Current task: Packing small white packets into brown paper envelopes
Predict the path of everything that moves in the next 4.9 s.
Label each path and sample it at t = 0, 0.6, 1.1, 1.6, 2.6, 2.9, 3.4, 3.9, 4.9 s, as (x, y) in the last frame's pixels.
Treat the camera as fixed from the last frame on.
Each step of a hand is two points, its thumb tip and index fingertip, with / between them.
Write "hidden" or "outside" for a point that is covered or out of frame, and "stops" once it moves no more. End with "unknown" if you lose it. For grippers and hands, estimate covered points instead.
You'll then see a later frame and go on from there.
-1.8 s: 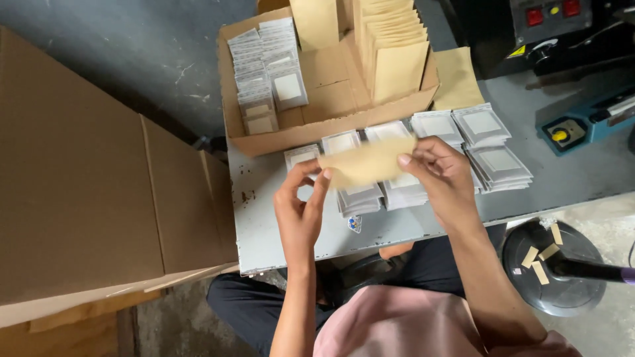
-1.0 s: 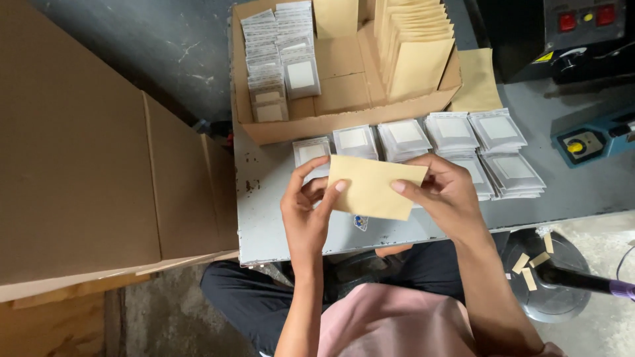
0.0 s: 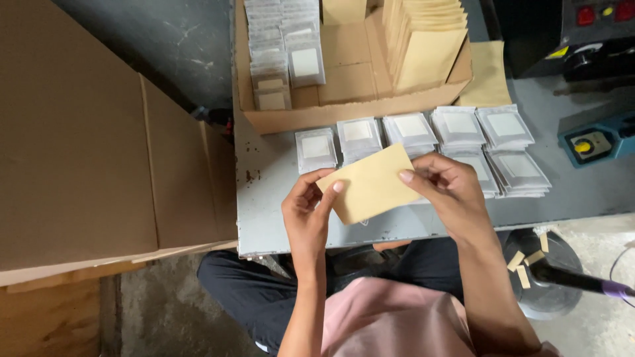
brown paper envelope: (370, 183) (380, 179) (370, 182) (371, 177) (382, 183) (381, 190) (380, 190) (380, 188) (385, 195)
left hand: (342, 185)/(332, 173) (358, 194)/(342, 180) (339, 187)/(331, 178) (339, 184)/(331, 179) (351, 183)/(343, 178) (378, 197)/(358, 183) (371, 196)/(357, 188) (341, 186)/(354, 195) (339, 183)/(345, 184)
right hand: (404, 174)/(406, 176) (417, 171)/(420, 167) (407, 184)/(421, 158) (408, 185)/(427, 162) (415, 190)/(422, 191) (411, 188)/(424, 194) (410, 193)/(415, 199) (416, 191)/(405, 189) (424, 191)/(430, 206)

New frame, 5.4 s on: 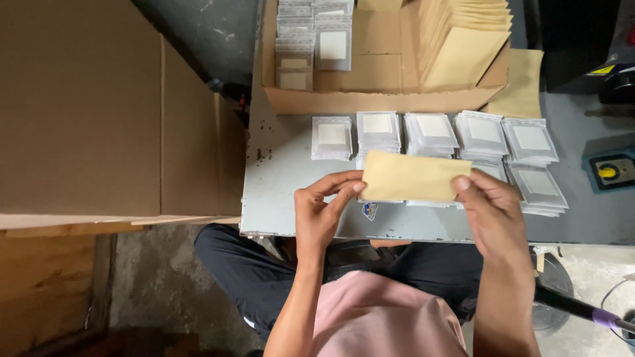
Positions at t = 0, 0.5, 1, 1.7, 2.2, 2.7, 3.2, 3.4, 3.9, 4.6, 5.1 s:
brown paper envelope: (415, 178) (417, 175) (393, 166) (313, 174) (283, 178) (277, 184) (274, 186) (266, 184) (272, 183) (281, 181) (292, 178)
small white packet: (331, 135) (331, 135) (331, 135) (331, 135) (331, 135) (331, 135) (327, 134) (327, 137) (364, 148) (344, 184) (346, 188)
left hand: (363, 184)/(363, 177) (365, 198)/(358, 180) (339, 183)/(323, 150) (336, 194)/(287, 152) (296, 186)/(252, 169) (283, 192)/(253, 182) (278, 193)/(251, 186) (269, 187)/(242, 183) (257, 184)/(249, 171) (284, 185)/(256, 180) (302, 187)/(260, 179)
right hand: (461, 180)/(458, 198) (467, 181)/(457, 192) (430, 187)/(420, 175) (346, 208)/(344, 198) (340, 200)/(331, 193) (330, 162)/(323, 146) (331, 155)/(327, 158) (332, 153)/(319, 148) (360, 170)/(370, 134) (343, 190)/(346, 190) (333, 190)/(335, 185)

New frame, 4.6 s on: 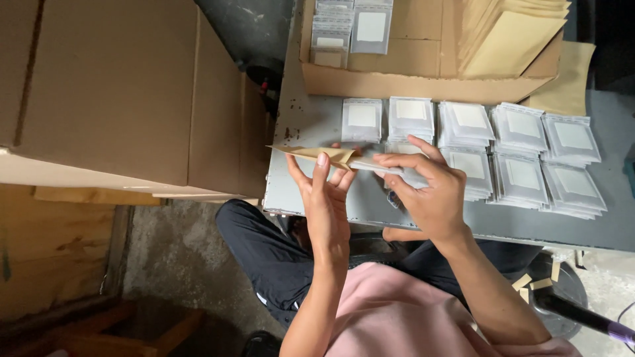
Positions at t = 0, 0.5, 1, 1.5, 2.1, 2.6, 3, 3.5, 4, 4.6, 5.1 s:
brown paper envelope: (316, 156) (326, 155) (348, 154) (361, 157) (361, 154) (410, 168) (387, 158) (485, 129) (572, 18) (521, 52) (516, 51)
small white packet: (375, 166) (378, 169) (390, 166) hidden hidden hidden hidden hidden hidden hidden hidden
left hand: (322, 158)/(288, 155) (338, 162)/(293, 153) (367, 165)/(312, 146) (387, 158)/(328, 129) (341, 143)/(347, 132) (381, 157)/(365, 126) (378, 140)/(375, 143) (508, 108)/(487, 95) outside (511, 31)/(526, 28) (514, 27)/(520, 21)
right hand: (381, 168)/(385, 167) (372, 166)/(375, 161) (390, 168)/(401, 157) (390, 165)/(394, 130) (397, 186)/(449, 135) (428, 155)/(436, 140) (422, 182)/(419, 179) (542, 119)/(543, 115) outside (581, 35)/(588, 35) (580, 38)/(586, 27)

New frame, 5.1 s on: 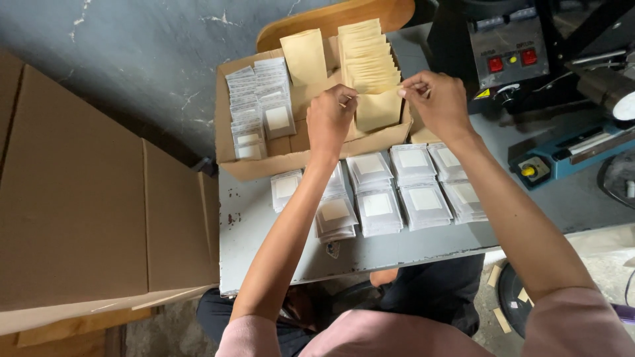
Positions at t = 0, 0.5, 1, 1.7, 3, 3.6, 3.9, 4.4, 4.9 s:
brown paper envelope: (422, 131) (422, 131) (422, 131) (428, 115) (346, 200) (347, 213) (332, 207) (324, 213) (325, 219)
left hand: (353, 101)/(356, 97) (351, 104)/(350, 93) (328, 111)/(324, 105) (306, 144)/(303, 140) (340, 198)/(338, 195) (336, 231)/(331, 225) (324, 215)/(313, 206) (305, 213)/(304, 217) (306, 217)/(304, 222)
right hand: (402, 95)/(402, 88) (416, 91)/(411, 81) (428, 124)/(454, 125) (428, 127)/(459, 140) (369, 214)/(375, 219) (386, 199)/(391, 190) (369, 210)/(380, 190) (363, 212)/(379, 197) (359, 220)/(371, 208)

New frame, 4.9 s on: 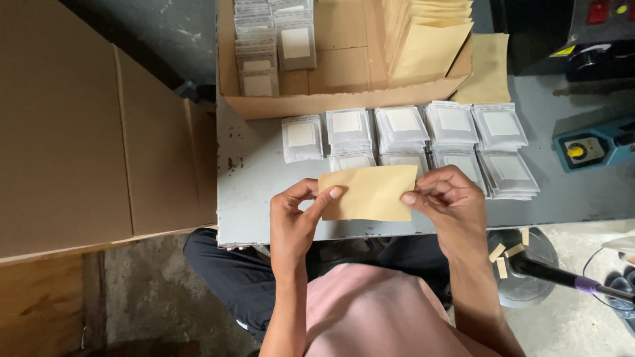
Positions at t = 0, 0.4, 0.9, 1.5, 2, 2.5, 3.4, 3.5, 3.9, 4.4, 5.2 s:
brown paper envelope: (367, 193) (362, 198) (355, 202) (365, 202) (368, 207) (361, 215) (355, 212) (355, 208) (319, 187) (279, 198) (228, 208)
left hand: (345, 188)/(340, 194) (338, 194)/(333, 199) (329, 198)/(323, 201) (332, 203)/(329, 202) (335, 207)/(330, 204) (310, 200)/(320, 205) (308, 210)/(309, 203) (306, 208)/(305, 202) (311, 229)/(305, 153) (289, 216)/(279, 174) (226, 225)/(224, 188)
right hand: (401, 196)/(417, 184) (397, 200)/(414, 186) (391, 208)/(408, 196) (399, 200)/(402, 200) (402, 213)/(392, 201) (403, 213)/(391, 203) (398, 218)/(416, 236) (395, 214)/(406, 233) (342, 247)/(342, 229) (322, 242)/(316, 220) (300, 166)/(287, 155)

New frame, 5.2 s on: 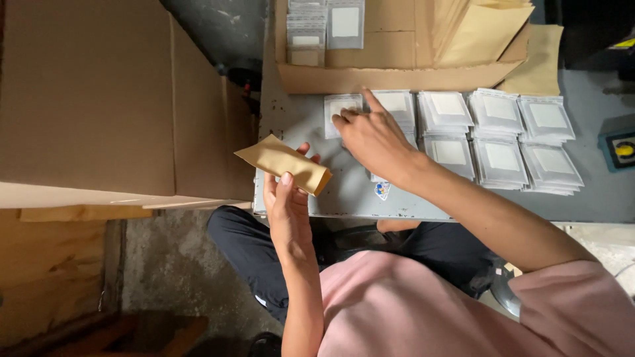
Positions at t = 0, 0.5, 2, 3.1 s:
brown paper envelope: (285, 164) (280, 163) (316, 157) (327, 159)
small white packet: (342, 112) (342, 112) (362, 165) hidden
left hand: (288, 175)/(280, 146) (282, 171)/(274, 144) (298, 158)/(304, 143) (304, 157)/(323, 139)
right hand: (349, 135)/(338, 123) (349, 126)/(338, 123) (370, 166)/(358, 158) (377, 167)/(381, 142)

